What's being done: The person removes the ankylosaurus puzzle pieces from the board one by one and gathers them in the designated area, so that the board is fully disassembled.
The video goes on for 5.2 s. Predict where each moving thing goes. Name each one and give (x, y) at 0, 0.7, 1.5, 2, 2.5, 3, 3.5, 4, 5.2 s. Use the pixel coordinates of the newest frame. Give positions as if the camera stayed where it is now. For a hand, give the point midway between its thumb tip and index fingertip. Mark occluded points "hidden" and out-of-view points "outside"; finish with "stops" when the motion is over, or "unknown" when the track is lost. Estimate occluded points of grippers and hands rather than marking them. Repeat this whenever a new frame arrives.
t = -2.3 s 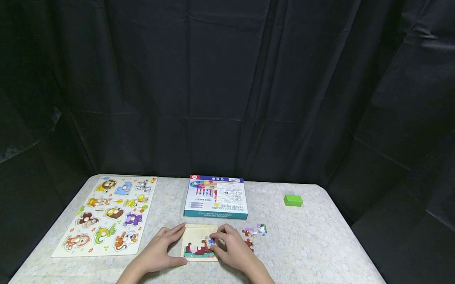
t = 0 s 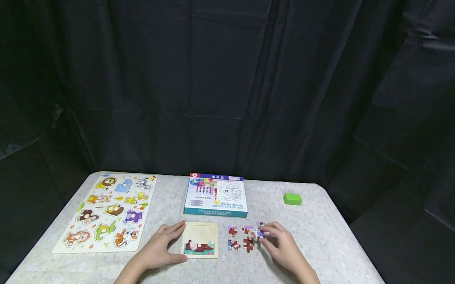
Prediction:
purple-blue jigsaw piece with orange tail tip: (258, 234) (265, 241) stops
right hand: (266, 229) (271, 235) (272, 235) (271, 235) (269, 235) (263, 225) (227, 219) (202, 224) (203, 239)

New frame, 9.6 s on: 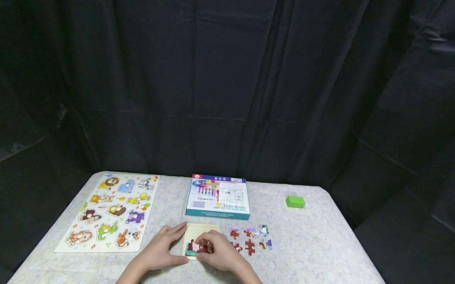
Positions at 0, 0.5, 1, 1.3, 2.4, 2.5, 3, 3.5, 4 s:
teal corner jigsaw piece with dinosaur front leg: (191, 248) (192, 249) (191, 249) (191, 249) (207, 223) (212, 220) (235, 228) (240, 259) (235, 265)
right hand: (205, 245) (204, 245) (206, 245) (201, 246) (216, 220) (221, 218) (243, 225) (247, 257) (242, 261)

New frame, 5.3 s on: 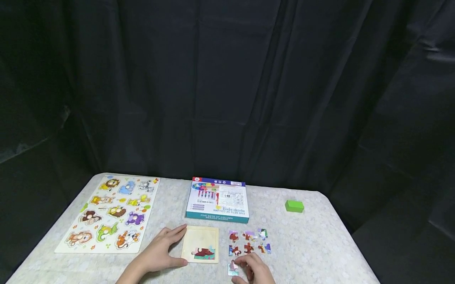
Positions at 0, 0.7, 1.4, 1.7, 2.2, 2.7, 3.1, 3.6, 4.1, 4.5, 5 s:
right hand: (240, 264) (240, 249) (208, 239) (207, 246) (205, 249) (203, 248) (206, 250) stops

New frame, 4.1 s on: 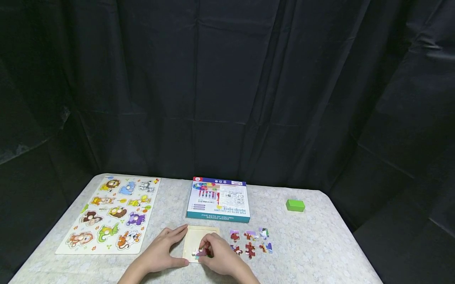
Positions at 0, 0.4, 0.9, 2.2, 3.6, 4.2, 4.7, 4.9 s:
dark red jigsaw edge piece with dinosaur belly: (199, 254) (200, 254) (200, 254) (219, 240) (248, 265) stops
right hand: (209, 249) (208, 249) (208, 249) (226, 234) (256, 259) stops

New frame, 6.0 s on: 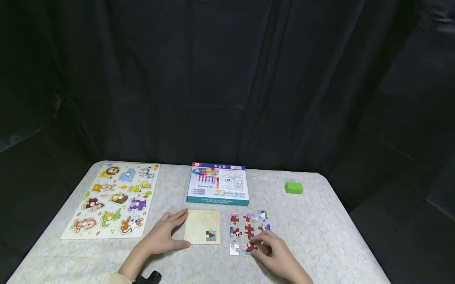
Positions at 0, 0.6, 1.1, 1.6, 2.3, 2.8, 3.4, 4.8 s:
teal corner jigsaw piece with dinosaur tail base: (210, 235) (210, 235) (210, 235) (211, 236) (210, 236) (210, 237) (210, 236) (272, 227)
right hand: (257, 242) (237, 223) (220, 230) (220, 234) (221, 234) (220, 234) (221, 233) (278, 223)

